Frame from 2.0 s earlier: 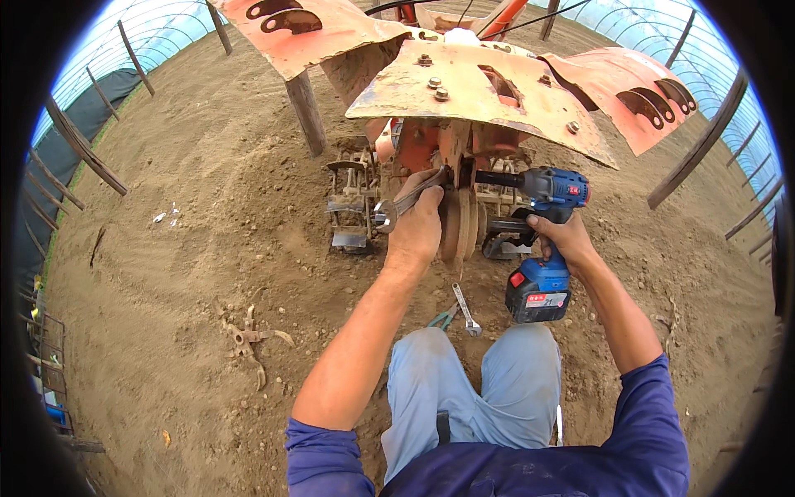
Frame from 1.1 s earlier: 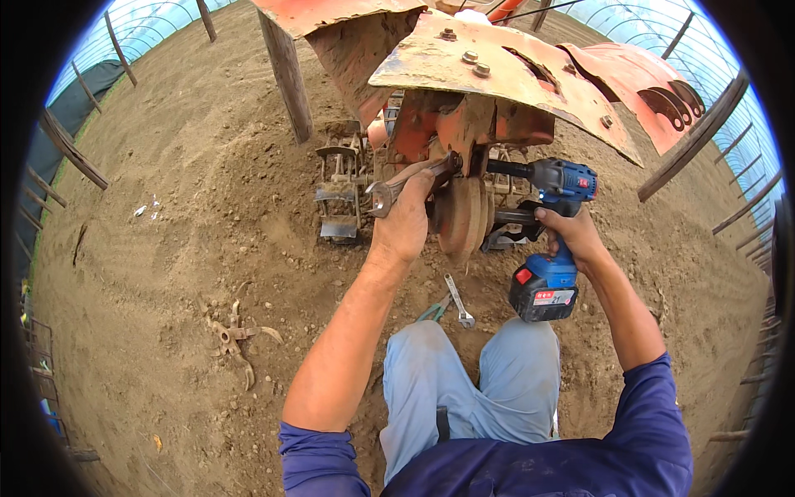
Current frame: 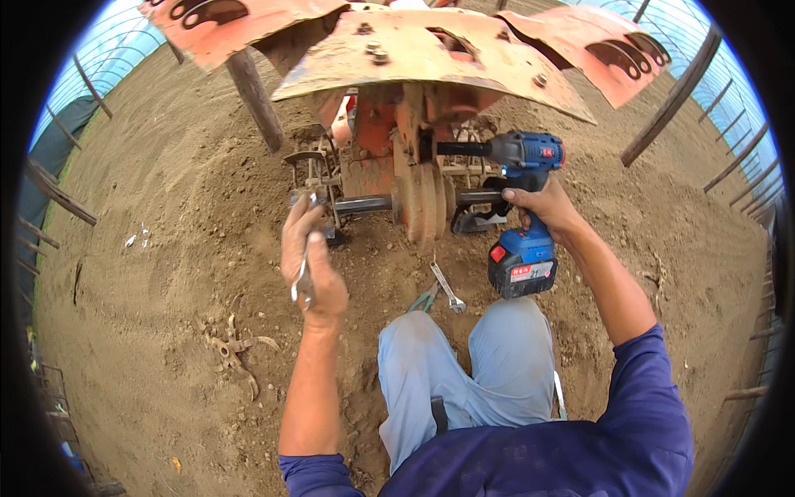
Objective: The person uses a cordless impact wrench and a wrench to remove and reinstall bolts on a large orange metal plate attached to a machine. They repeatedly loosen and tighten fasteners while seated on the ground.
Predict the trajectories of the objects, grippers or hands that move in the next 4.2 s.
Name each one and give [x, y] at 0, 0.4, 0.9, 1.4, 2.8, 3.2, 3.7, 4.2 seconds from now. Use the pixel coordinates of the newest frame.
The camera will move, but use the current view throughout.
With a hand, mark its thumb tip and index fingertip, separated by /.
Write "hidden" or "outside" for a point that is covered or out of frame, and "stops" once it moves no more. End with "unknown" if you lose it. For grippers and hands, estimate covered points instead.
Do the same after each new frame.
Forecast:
blue cordless impact wrench: [524, 205] [524, 216] [579, 285] [591, 271] [535, 204] [536, 203] [536, 199] [530, 196]
double open-ended steel spanner: [307, 252] [369, 312] hidden hidden hidden hidden hidden hidden
silver adjustable wrench: [447, 288] [447, 288] [447, 288] [440, 303] [316, 253] [346, 221] [354, 200] [339, 186]
left hand: [310, 234]/[313, 208] [375, 306]/[361, 315] [437, 306]/[432, 301] [434, 306]/[434, 303] [351, 213]/[340, 221] [395, 171]/[381, 176] [397, 163]/[388, 180] [397, 162]/[387, 169]
right hand: [502, 193]/[513, 188] [505, 212]/[513, 208] [573, 274]/[576, 274] [585, 271]/[583, 253] [517, 190]/[519, 191] [517, 194]/[525, 189] [515, 191]/[524, 182] [510, 192]/[518, 177]

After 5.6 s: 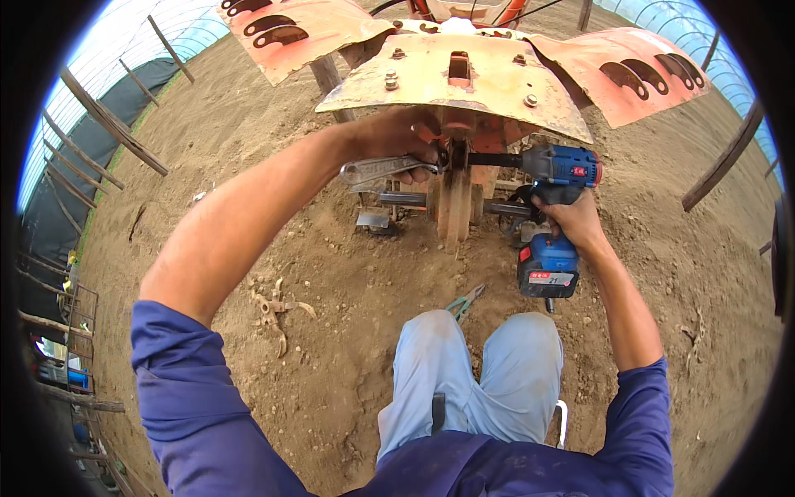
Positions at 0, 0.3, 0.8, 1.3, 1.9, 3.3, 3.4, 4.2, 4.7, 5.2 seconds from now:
silver adjustable wrench: [393, 166] [409, 172] [406, 196] [402, 181] [408, 133] [406, 118] [407, 117] [404, 110] [391, 143] [386, 175]
left hand: [436, 153]/[443, 143] [412, 159]/[433, 144] [426, 175]/[423, 159] [426, 169]/[432, 155] [435, 143]/[437, 149] [432, 124]/[446, 120] [435, 123]/[451, 119] [434, 122]/[447, 115] [423, 142]/[437, 133] [423, 184]/[436, 166]

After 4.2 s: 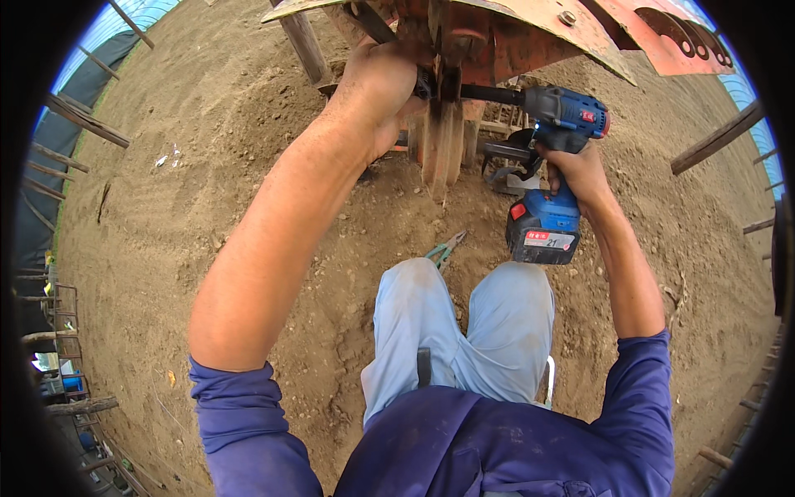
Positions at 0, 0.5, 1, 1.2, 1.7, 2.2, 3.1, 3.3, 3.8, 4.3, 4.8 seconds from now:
silver adjustable wrench: [383, 34] [365, 73] [359, 110] [381, 153] [360, 138] [362, 133] [360, 136] [360, 135] [368, 139] [358, 139] [360, 133]
left hand: [421, 47]/[436, 41] [405, 70]/[422, 62] [405, 119]/[420, 99] [402, 115]/[418, 108] [397, 101]/[397, 91] [415, 103]/[405, 108] [424, 100]/[411, 106] [429, 100]/[412, 108] [424, 105]/[414, 106] [425, 106]/[407, 109] [424, 109]/[408, 111]

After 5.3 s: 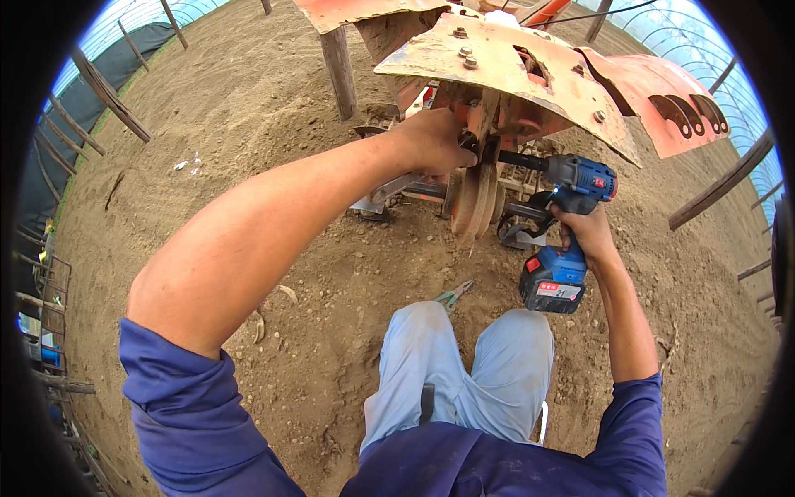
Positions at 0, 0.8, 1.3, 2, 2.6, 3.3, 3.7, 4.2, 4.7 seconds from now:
silver adjustable wrench: [404, 181] [415, 165] [417, 154] [490, 203] [420, 117] [441, 109] [440, 106] [427, 106] hidden
left hand: [456, 158]/[446, 164] [464, 154]/[453, 157] [459, 143]/[459, 143] [477, 215]/[485, 175] [435, 114]/[438, 127] [465, 121]/[462, 107] [464, 132]/[461, 117] [467, 129]/[466, 117] [463, 136]/[454, 125]

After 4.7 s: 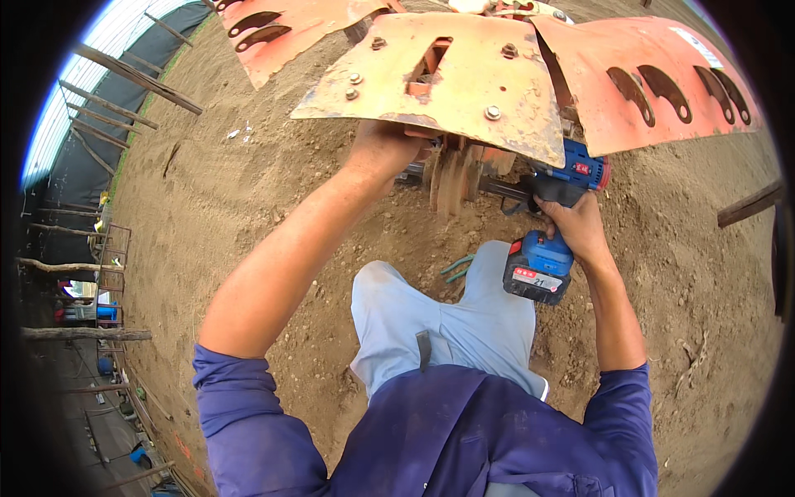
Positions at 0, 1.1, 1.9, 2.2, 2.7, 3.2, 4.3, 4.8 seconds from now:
silver adjustable wrench: hidden hidden hidden hidden hidden [401, 107] [410, 102] [420, 129]
left hand: [431, 123]/[428, 111] [445, 127]/[454, 101] [453, 127]/[446, 113] [446, 126]/[445, 113] [440, 122]/[450, 111] [427, 121]/[440, 108] [437, 123]/[445, 109] [433, 134]/[432, 126]

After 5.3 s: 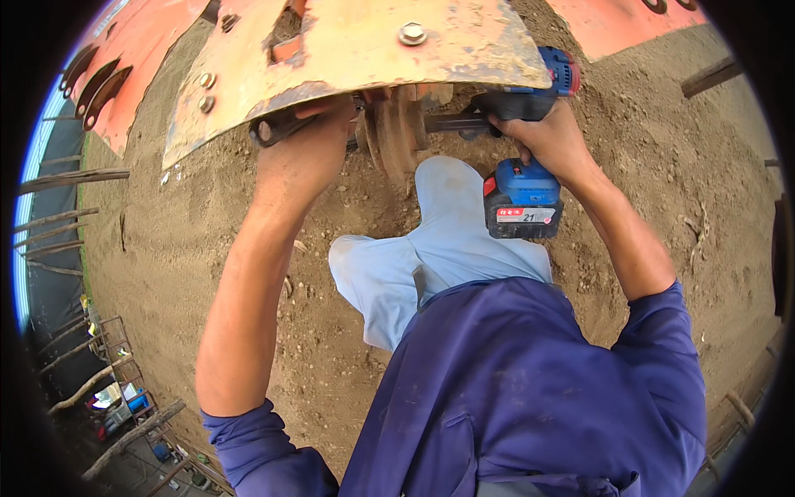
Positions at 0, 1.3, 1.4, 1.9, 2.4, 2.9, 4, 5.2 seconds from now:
blue cordless impact wrench: [524, 137] [525, 143] [525, 140] [539, 137] [540, 152] [542, 151] [536, 159] [531, 157]
silver adjustable wrench: [296, 121] [314, 145] [304, 153] [329, 161] [325, 173] [337, 165] [343, 157] [319, 148]
left hand: [336, 103]/[342, 97] [340, 115]/[348, 93] [327, 120]/[339, 97] [338, 125]/[338, 101] [334, 137]/[333, 113] [345, 124]/[346, 104] [359, 111]/[362, 109] [355, 104]/[362, 101]
right hand: [498, 121]/[497, 118] [495, 118]/[509, 117] [498, 116]/[513, 116] [511, 115]/[525, 114] [513, 119]/[525, 124] [513, 118]/[524, 127] [506, 119]/[520, 127] [500, 121]/[512, 123]

